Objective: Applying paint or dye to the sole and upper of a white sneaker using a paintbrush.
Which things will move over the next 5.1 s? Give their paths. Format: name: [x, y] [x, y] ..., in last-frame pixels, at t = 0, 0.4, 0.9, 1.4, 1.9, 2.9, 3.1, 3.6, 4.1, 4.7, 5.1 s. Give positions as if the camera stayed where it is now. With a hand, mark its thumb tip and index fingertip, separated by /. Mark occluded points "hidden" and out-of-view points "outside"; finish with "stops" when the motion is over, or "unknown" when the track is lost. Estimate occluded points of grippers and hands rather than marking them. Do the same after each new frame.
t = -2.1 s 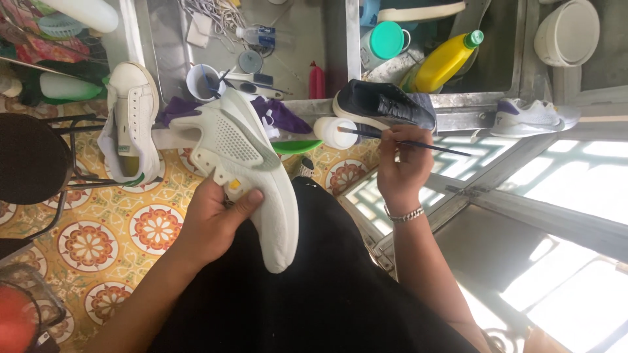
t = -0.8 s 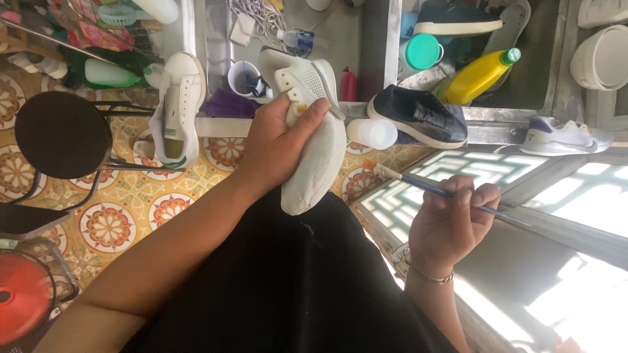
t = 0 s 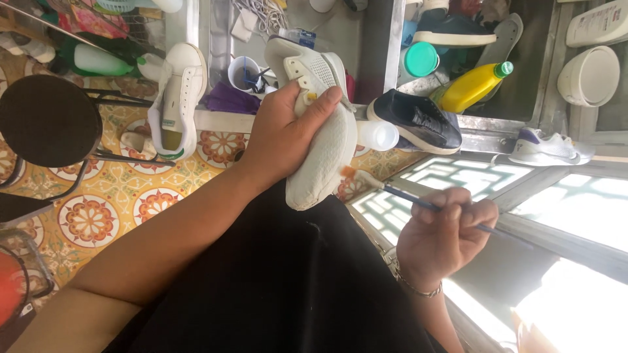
white sneaker with perforated side and yellow eyelets: [320, 116] [320, 115] [318, 114] [313, 118] [317, 125] [310, 142] [311, 141] [316, 135] [327, 130] stops
blue-handled paintbrush: [437, 209] [437, 216] [430, 225] [427, 238] [421, 250] [415, 159] [430, 165] [467, 188] [476, 219] [436, 224] [432, 237]
left hand: [335, 93]/[337, 103] [333, 92]/[331, 102] [331, 92]/[330, 101] [328, 98]/[327, 104] [330, 113]/[331, 115] [324, 147]/[325, 144] [323, 144]/[325, 143] [335, 133]/[332, 129] [347, 128]/[346, 126] [351, 128]/[345, 121] [351, 133]/[347, 124]
right hand: [454, 207]/[460, 222] [452, 214]/[463, 225] [441, 227]/[455, 238] [442, 233]/[457, 250] [437, 247]/[451, 257] [401, 146]/[409, 153] [415, 150]/[424, 157] [460, 173]/[469, 185] [480, 213]/[489, 225] [455, 225]/[460, 237] [450, 236]/[458, 247]

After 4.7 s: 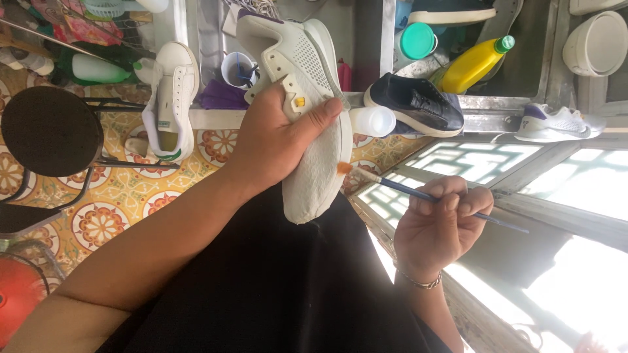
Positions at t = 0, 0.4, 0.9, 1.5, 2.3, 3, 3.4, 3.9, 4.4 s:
white sneaker with perforated side and yellow eyelets: [312, 108] [312, 108] [317, 112] [319, 110] [203, 23] [142, 17] [135, 21] [129, 15] [116, 13]
blue-handled paintbrush: [433, 199] [429, 213] [439, 209] [450, 205] [378, 166] [336, 132] [333, 153] [334, 154] [341, 150]
left hand: [336, 105]/[331, 100] [336, 110]/[333, 102] [340, 123]/[341, 111] [321, 122]/[332, 134] [212, 9]/[218, 38] [119, 0]/[181, 29] [108, 11]/[173, 42] [97, 21]/[163, 47] [84, 42]/[155, 56]
right hand: [452, 198]/[458, 211] [447, 210]/[456, 221] [460, 211]/[469, 221] [474, 209]/[478, 216] [390, 167]/[402, 169] [335, 130]/[357, 132] [334, 143]/[356, 147] [339, 149]/[366, 151] [343, 147]/[372, 152]

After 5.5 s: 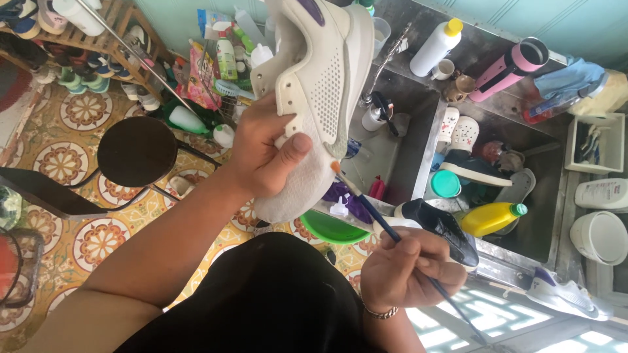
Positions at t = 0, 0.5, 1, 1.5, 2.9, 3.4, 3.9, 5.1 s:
white sneaker with perforated side and yellow eyelets: [314, 106] [304, 120] [304, 131] [299, 132] [294, 144] [301, 148] [336, 191] [340, 210]
blue-handled paintbrush: [405, 249] [411, 252] [408, 247] [404, 260] [393, 276] [390, 280] [475, 276] [485, 286]
left hand: [308, 140]/[319, 128] [291, 129]/[302, 143] [284, 130]/[293, 158] [277, 128]/[291, 157] [278, 107]/[292, 146] [286, 110]/[309, 143] [334, 220]/[341, 185] [339, 205]/[342, 202]
right hand: [413, 243]/[431, 259] [417, 250]/[433, 262] [415, 244]/[431, 257] [409, 252]/[427, 265] [383, 272]/[409, 279] [399, 271]/[417, 281] [464, 258]/[472, 267] [475, 266]/[481, 279]

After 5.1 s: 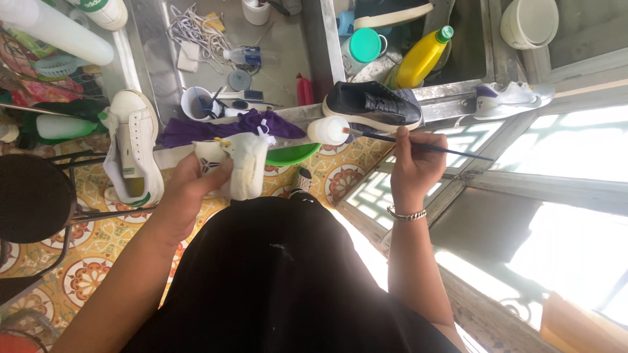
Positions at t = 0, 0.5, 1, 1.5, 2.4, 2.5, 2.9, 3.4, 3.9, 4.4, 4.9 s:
white sneaker with perforated side and yellow eyelets: [237, 165] [243, 162] [241, 166] [233, 172] [229, 170] [227, 169] [230, 168] [236, 172] [237, 173] [215, 161] [216, 146]
blue-handled paintbrush: [419, 144] [422, 156] [381, 185] [395, 185] [394, 194] [398, 191] [394, 190] [381, 199] [380, 200] [400, 152] [369, 139]
left hand: [229, 163]/[238, 154] [244, 157]/[247, 150] [254, 168]/[255, 149] [250, 180]/[251, 156] [245, 180]/[243, 152] [244, 179]/[242, 153] [242, 176]/[243, 154] [237, 179]/[239, 154] [236, 176]/[238, 155] [239, 197]/[220, 157] [220, 175]/[214, 162]
right hand: [403, 130]/[413, 139] [421, 146]/[432, 152] [397, 181]/[408, 182] [404, 180]/[415, 184] [400, 189]/[418, 195] [405, 185]/[421, 192] [405, 186]/[420, 189] [389, 198]/[407, 202] [386, 203]/[402, 207] [384, 142]/[395, 144] [353, 133]/[359, 134]

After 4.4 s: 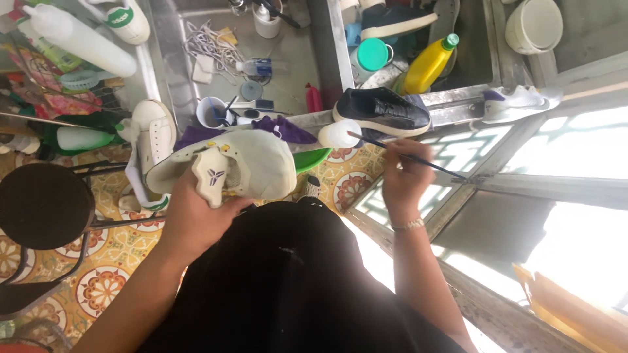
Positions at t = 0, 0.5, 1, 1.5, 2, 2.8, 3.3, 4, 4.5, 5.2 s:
white sneaker with perforated side and yellow eyelets: [232, 165] [233, 151] [225, 156] [252, 161] [260, 171] [255, 174] [253, 175] [254, 187] stops
blue-handled paintbrush: [407, 155] [377, 143] [413, 151] [432, 170] [402, 184] [394, 193] [405, 199] [421, 189] [435, 190] [434, 188]
left hand: [254, 199]/[235, 161] [236, 178]/[230, 166] [230, 153]/[228, 144] [268, 145]/[257, 152] [276, 153]/[275, 155] [270, 154]/[269, 158] [270, 155]/[268, 161] [275, 169]/[256, 180] [268, 178]/[258, 177] [267, 184]/[254, 185]
right hand: [391, 146]/[402, 147] [361, 138]/[367, 139] [417, 144]/[426, 149] [429, 161]/[440, 167] [402, 181]/[418, 186] [391, 193]/[413, 196] [402, 195]/[423, 200] [418, 187]/[439, 196] [440, 184]/[458, 194] [438, 185]/[459, 193]

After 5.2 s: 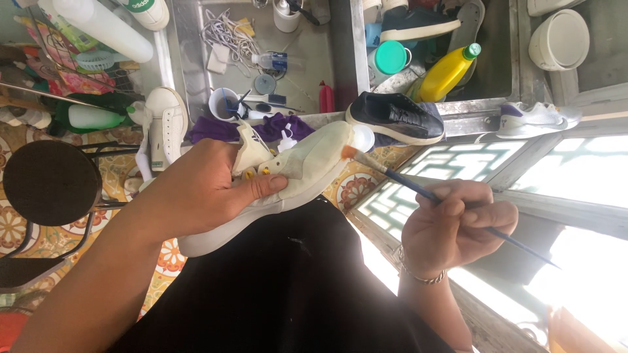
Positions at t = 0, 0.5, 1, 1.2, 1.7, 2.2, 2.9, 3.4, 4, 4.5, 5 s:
white sneaker with perforated side and yellow eyelets: [270, 188] [273, 187] [267, 166] [265, 158] [258, 137] [264, 149] [271, 143] [282, 158] [278, 168] stops
blue-handled paintbrush: [449, 206] [444, 218] [449, 175] [427, 165] [391, 150] [430, 155] [448, 174] [429, 186] [422, 178] [424, 200] [426, 188]
left hand: [281, 184]/[266, 183] [280, 193]/[251, 189] [278, 165]/[237, 175] [272, 159]/[253, 158] [256, 153]/[259, 133] [269, 145]/[274, 143] [277, 134]/[283, 132] [288, 150]/[293, 144] [281, 161]/[286, 152] [284, 162]/[286, 153] [285, 166]/[290, 155]
right hand: [455, 203]/[474, 214] [451, 211]/[467, 224] [434, 156]/[451, 166] [405, 148]/[415, 153] [373, 142]/[383, 145] [407, 145]/[418, 150] [431, 160]/[444, 168] [437, 181]/[453, 186] [422, 172]/[441, 181] [423, 188]/[446, 195] [428, 182]/[448, 190]

